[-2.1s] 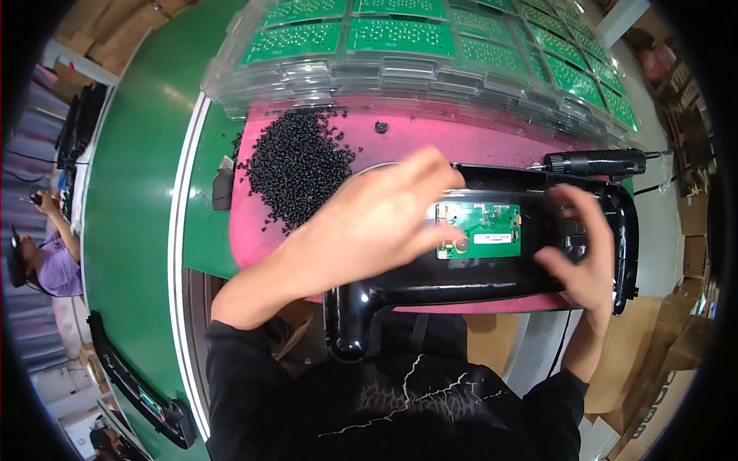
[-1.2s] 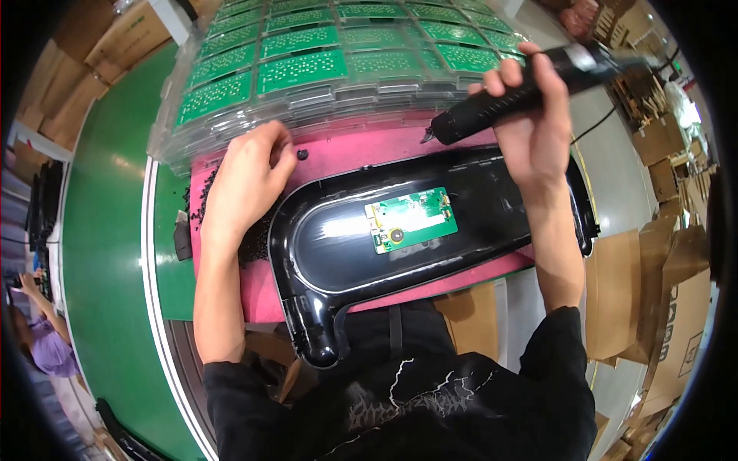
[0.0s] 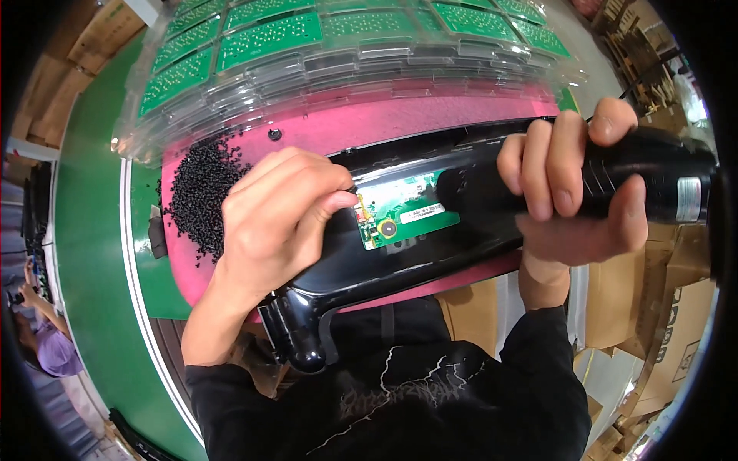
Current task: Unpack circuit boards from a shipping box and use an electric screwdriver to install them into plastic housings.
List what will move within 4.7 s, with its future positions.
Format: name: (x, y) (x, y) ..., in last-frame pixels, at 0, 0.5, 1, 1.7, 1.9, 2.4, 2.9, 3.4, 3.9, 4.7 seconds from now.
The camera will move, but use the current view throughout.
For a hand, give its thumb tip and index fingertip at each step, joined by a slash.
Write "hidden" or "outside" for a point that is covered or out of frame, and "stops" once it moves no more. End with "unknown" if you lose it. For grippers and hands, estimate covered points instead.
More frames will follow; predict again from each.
black electric screwdriver: (571, 181) (559, 138) (546, 123) (518, 194) (528, 196) (485, 193) (442, 160) (449, 160) (505, 220) (471, 233)
left hand: (345, 187)/(344, 184) (364, 230)/(365, 217) (361, 228)/(362, 214) (377, 212)/(378, 209) (377, 212)/(378, 204) (363, 196)/(362, 185) (343, 181)/(357, 160) (359, 206)/(352, 198) (364, 207)/(363, 197) (349, 175)/(362, 166)
right hand: (647, 197)/(606, 124) (570, 129)/(537, 89) (521, 121)/(492, 89) (639, 206)/(608, 133) (650, 256)/(641, 169) (577, 253)/(552, 146) (427, 173)/(429, 114) (415, 184)/(406, 127) (633, 264)/(608, 175) (533, 255)/(498, 169)

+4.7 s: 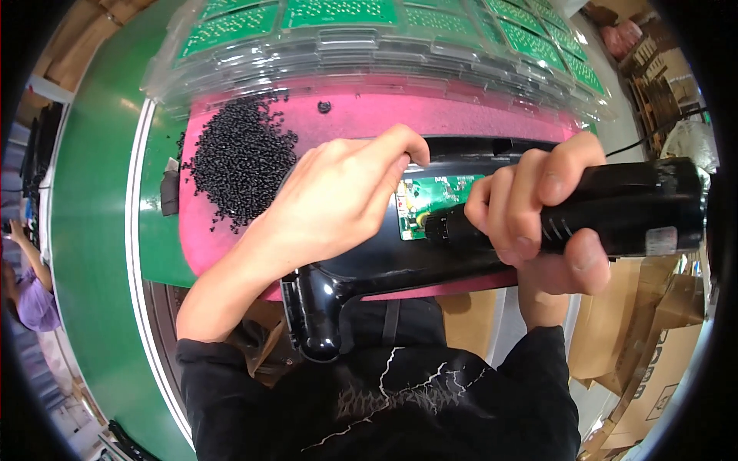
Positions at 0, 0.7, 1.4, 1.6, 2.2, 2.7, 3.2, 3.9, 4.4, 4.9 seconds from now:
black electric screwdriver: (565, 211) (557, 220) (581, 237) (616, 213) (607, 186) (606, 203) (603, 180) (546, 120) stops
black plastic housing: (438, 242) (438, 242) (438, 242) (438, 242) (451, 224) (447, 221) (449, 222) (446, 218) (263, 90) (77, 238)
green circuit board: (441, 203) (441, 203) (441, 203) (441, 203) (441, 203) (441, 203) (441, 203) (429, 220) (220, 233) hidden
left hand: (397, 160)/(410, 155) (420, 196)/(415, 184) (418, 252)/(427, 196) (419, 265)/(425, 130) (372, 170)/(391, 126) (388, 185)/(415, 163) (385, 183)/(412, 164) (357, 184)/(346, 175) (140, 344)/(120, 322) (72, 338)/(66, 309)
right hand: (588, 246)/(558, 176) (554, 290)/(513, 196) (659, 303)/(645, 209) (669, 265)/(628, 180) (627, 248)/(596, 177) (608, 291)/(590, 243) (603, 271)/(582, 216) (463, 371)/(473, 363) outside (526, 450)/outside

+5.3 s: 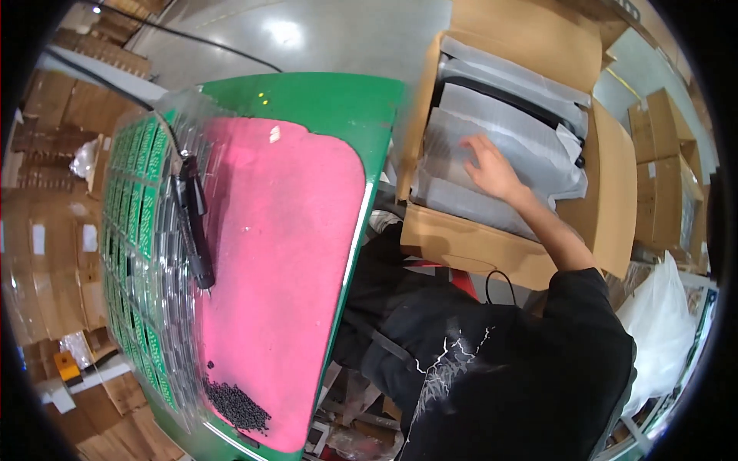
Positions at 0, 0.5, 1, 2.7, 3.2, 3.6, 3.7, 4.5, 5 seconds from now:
black plastic housing: hidden hidden hidden (469, 203) (472, 199) (490, 160) (534, 69) (295, 296) (305, 303)
green circuit board: hidden hidden hidden hidden hidden hidden hidden (159, 212) (138, 278)
white foam packing sheet: (484, 190) (484, 190) (498, 199) (485, 184) (488, 159) stops
left hand: outside (305, 441)/(305, 436) (531, 425)/(554, 372) outside outside outside outside (236, 347)/(228, 345) (221, 359)/(194, 351)
right hand: (468, 162)/(465, 146) (476, 202)/(478, 180) (471, 198)/(465, 182) (504, 156)/(508, 160) (491, 222)/(497, 216) (514, 189)/(528, 184) (523, 147)/(533, 147) (140, 213)/(136, 207) (127, 272)/(122, 281)

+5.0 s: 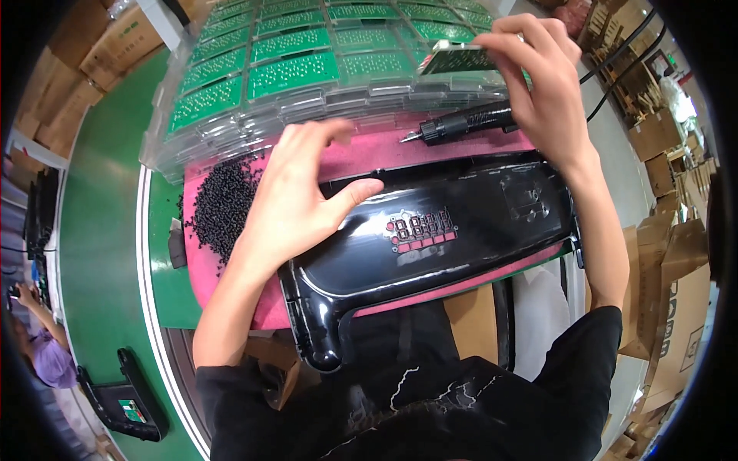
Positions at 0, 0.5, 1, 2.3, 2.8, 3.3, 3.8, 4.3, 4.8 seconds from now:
black electric screwdriver: (475, 120) (475, 120) (475, 120) (475, 120) (475, 120) (475, 120) (484, 101) (508, 169) (507, 183)
green circuit board: (461, 59) (424, 200) (438, 302) (414, 228) stops
left hand: (365, 184)/(349, 138) (369, 247)/(380, 166) (394, 316)/(421, 261) (366, 263)/(379, 206) (377, 257)/(374, 199) (266, 188)/(266, 174) (284, 173)/(284, 160) (365, 190)/(365, 180) (375, 211)/(379, 196)
right hand: (500, 59)/(483, 46) (489, 189)/(495, 164) (489, 278)/(487, 268) (462, 243)/(460, 198) (471, 243)/(466, 186) (533, 105)/(545, 80) (530, 70)/(493, 42) (608, 158)/(571, 105) (618, 192)/(592, 138)

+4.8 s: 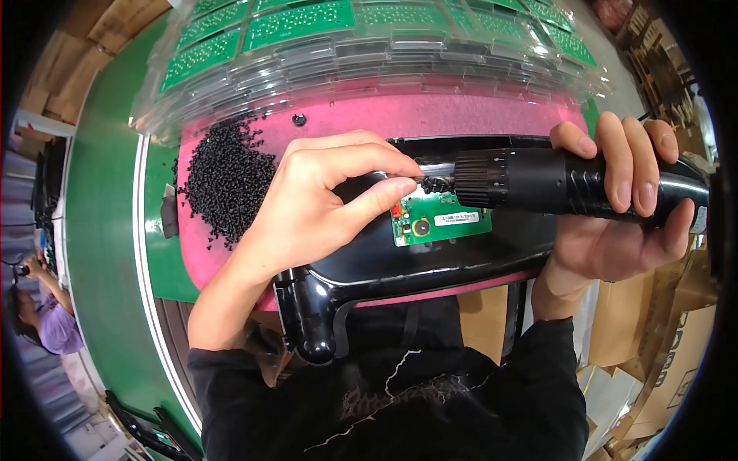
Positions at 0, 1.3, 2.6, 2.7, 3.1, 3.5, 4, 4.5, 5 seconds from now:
black electric screwdriver: (577, 182) (591, 169) (544, 225) (539, 220) (533, 159) (508, 154) (494, 113) (524, 221) (553, 267)
left hand: (401, 190)/(408, 172) (395, 225)/(402, 216) (408, 206)/(405, 192) (407, 201)/(403, 187) (390, 164)/(370, 167) (382, 176)/(381, 167) (382, 181)/(377, 171) (405, 201)/(402, 190) (419, 219)/(419, 208)
right hand: (688, 223)/(670, 150) (652, 161)/(603, 116) (686, 306)/(668, 183) (688, 296)/(663, 169) (582, 152)/(507, 103) (547, 141)/(482, 98) (480, 127)/(417, 90) (701, 243)/(654, 137) (686, 317)/(662, 217)

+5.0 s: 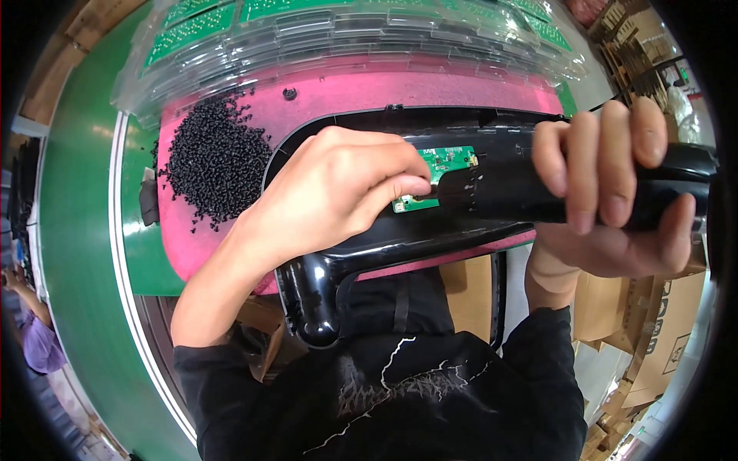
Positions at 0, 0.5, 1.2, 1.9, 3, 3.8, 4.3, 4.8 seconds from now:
black electric screwdriver: (571, 187) (554, 179) (602, 211) (622, 193) (587, 157) (530, 66) (528, 92) (528, 92)
black plastic housing: (432, 207) (432, 207) (432, 207) (432, 207) (429, 190) (457, 194) (68, 50) (50, 244)
green circuit board: (435, 176) (435, 176) (435, 176) (435, 176) (435, 176) (415, 208) hidden hidden
black plastic housing: hidden hidden hidden hidden hidden (548, 352) (548, 352) (485, 292)
left hand: (415, 183)/(415, 173) (400, 154)/(380, 156) (415, 202)/(411, 182) (414, 253)/(407, 104) (364, 153)/(383, 110) (334, 168)/(329, 159) (73, 247)/(68, 243) (48, 297)/(49, 280)
right hand: (686, 232)/(649, 147) (579, 244)/(530, 160) (689, 312)/(672, 189) (675, 220)/(629, 139) (628, 163)/(574, 126) (570, 70)/(559, 70) (576, 274)/(588, 276) (458, 298)/(458, 294)

